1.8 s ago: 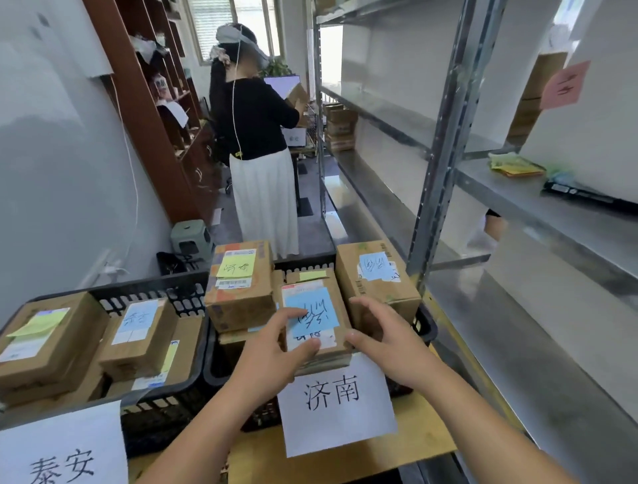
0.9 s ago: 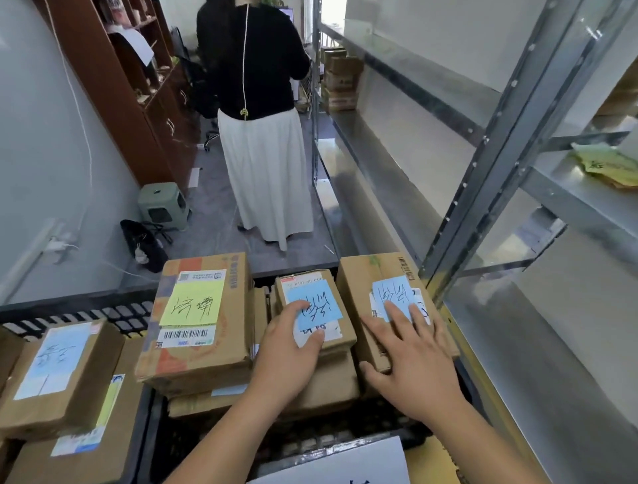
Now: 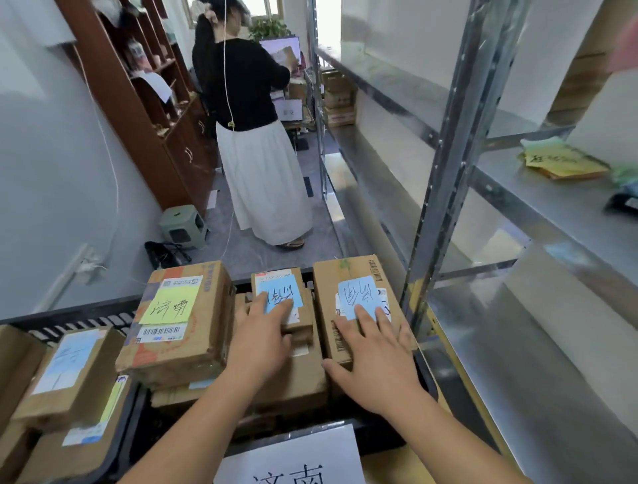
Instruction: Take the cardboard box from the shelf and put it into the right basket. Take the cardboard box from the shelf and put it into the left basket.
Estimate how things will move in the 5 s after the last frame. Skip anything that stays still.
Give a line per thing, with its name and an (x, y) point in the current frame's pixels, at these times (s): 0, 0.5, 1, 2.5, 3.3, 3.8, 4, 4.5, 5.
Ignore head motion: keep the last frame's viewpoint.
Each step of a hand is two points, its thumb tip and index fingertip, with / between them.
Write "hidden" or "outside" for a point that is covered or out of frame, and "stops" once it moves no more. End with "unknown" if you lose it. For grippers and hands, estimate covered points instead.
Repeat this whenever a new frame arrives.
small cardboard box with blue note: (281, 299) (287, 321) (268, 303) hidden hidden hidden hidden hidden hidden
left hand: (290, 334)/(288, 295) (286, 350)/(289, 313) (264, 340)/(268, 299) outside unknown
right hand: (324, 357)/(338, 311) (325, 355)/(339, 311) (324, 354)/(336, 312) outside unknown

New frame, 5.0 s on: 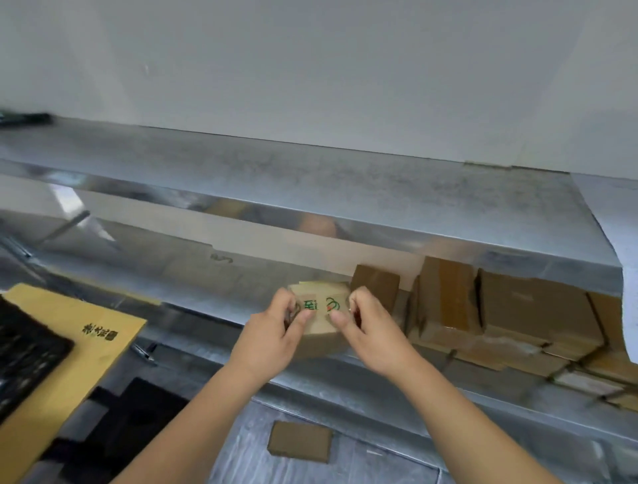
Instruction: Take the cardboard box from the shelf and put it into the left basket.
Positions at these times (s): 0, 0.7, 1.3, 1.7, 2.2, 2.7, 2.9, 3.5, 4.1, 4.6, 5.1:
small cardboard box with yellow note and barcode label: (319, 315) (113, 344) outside outside hidden hidden hidden outside outside outside outside
left hand: (311, 313)/(294, 312) (116, 391)/(96, 349) outside outside unknown
right hand: (330, 313)/(348, 314) (139, 389)/(131, 337) outside outside outside outside outside outside outside outside outside

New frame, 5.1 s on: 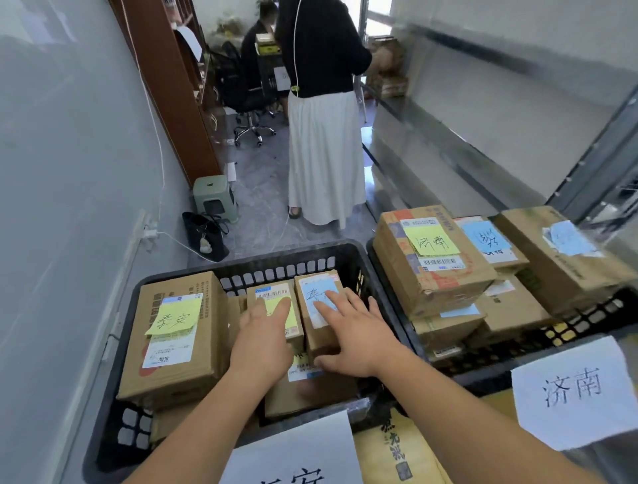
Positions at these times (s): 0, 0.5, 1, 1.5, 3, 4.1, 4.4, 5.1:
taped cardboard box with yellow note and black print: hidden hidden hidden hidden outside outside outside (481, 350)
left hand: (287, 341)/(286, 294) (448, 394)/(439, 334) outside outside outside outside outside outside
right hand: (314, 357)/(317, 296) (467, 408)/(467, 334) outside outside unknown

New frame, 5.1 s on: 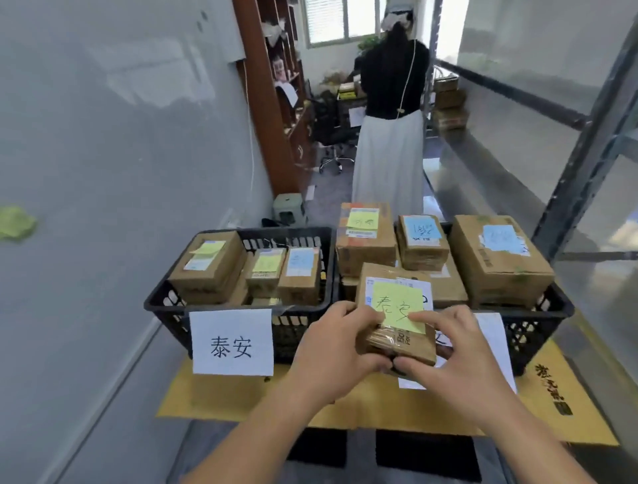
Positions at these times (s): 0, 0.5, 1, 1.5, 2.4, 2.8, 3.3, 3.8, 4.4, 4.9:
taped cardboard box with yellow note and black print: (397, 313) (298, 286) (274, 273) (283, 284) (283, 278) (297, 268) stops
narrow cardboard box with pale blue note: (300, 272) (283, 259) (273, 251) (290, 257) (290, 254) (291, 263) stops
left hand: (391, 362)/(380, 310) (262, 308)/(254, 280) (232, 270)/(228, 251) (250, 274)/(243, 254) (250, 265)/(247, 239) (245, 276)/(248, 245) (310, 329)/(329, 288) outside unknown
right hand: (397, 370)/(407, 321) (265, 309)/(270, 274) (259, 282)/(270, 258) (272, 284)/(291, 264) (269, 273)/(291, 252) (257, 276)/(281, 255) (316, 330)/(356, 304) outside unknown

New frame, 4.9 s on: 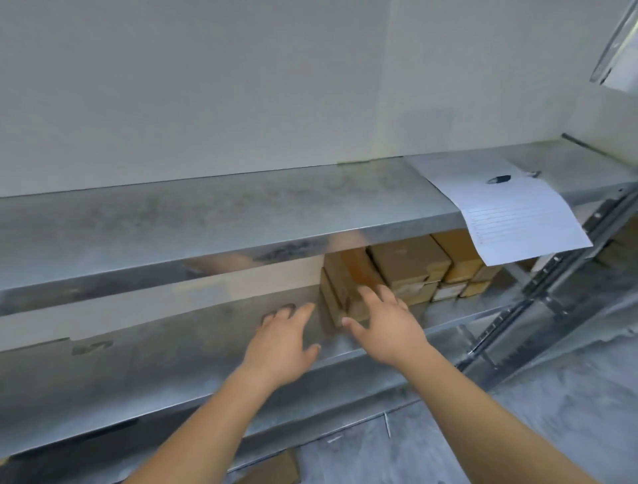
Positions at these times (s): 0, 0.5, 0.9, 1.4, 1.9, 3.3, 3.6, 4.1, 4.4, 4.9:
cardboard box with orange tape and yellow note: (353, 275) (356, 281) (350, 300) (341, 329) (258, 393) hidden hidden hidden hidden hidden
left hand: (319, 343)/(311, 301) (354, 307)/(353, 277) (357, 323)/(339, 283) (354, 355)/(308, 288) (260, 400)/(226, 394) unknown
right hand: (343, 317)/(359, 285) (362, 308)/(367, 290) (360, 323)/(364, 275) (347, 343)/(362, 271) (276, 388)/(294, 361) unknown

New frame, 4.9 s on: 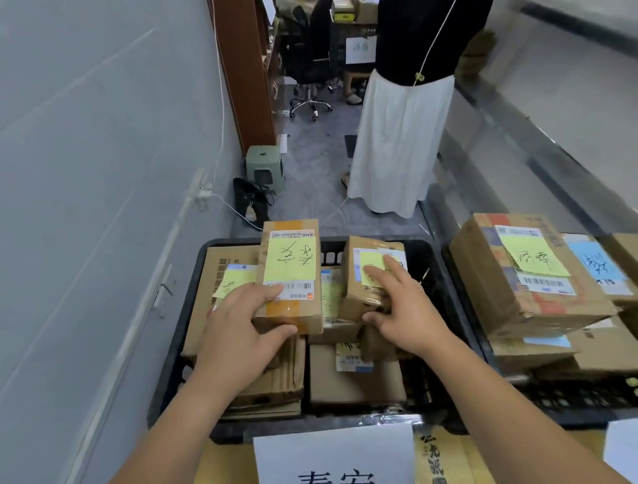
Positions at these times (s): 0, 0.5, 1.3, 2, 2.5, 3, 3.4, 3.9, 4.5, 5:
taped cardboard box with yellow note and black print: (374, 274) (389, 283) (393, 277) (387, 278) (387, 278) hidden hidden hidden hidden hidden
cardboard box with orange tape and yellow note: (290, 273) (344, 283) (359, 291) (354, 328) hidden hidden hidden hidden hidden hidden
left hand: (292, 325)/(280, 285) (340, 325)/(327, 291) (359, 338)/(342, 286) (475, 449)/(484, 372) outside unknown
right hand: (363, 316)/(368, 265) (396, 324)/(386, 272) (391, 330)/(396, 266) (493, 457)/(525, 378) outside unknown

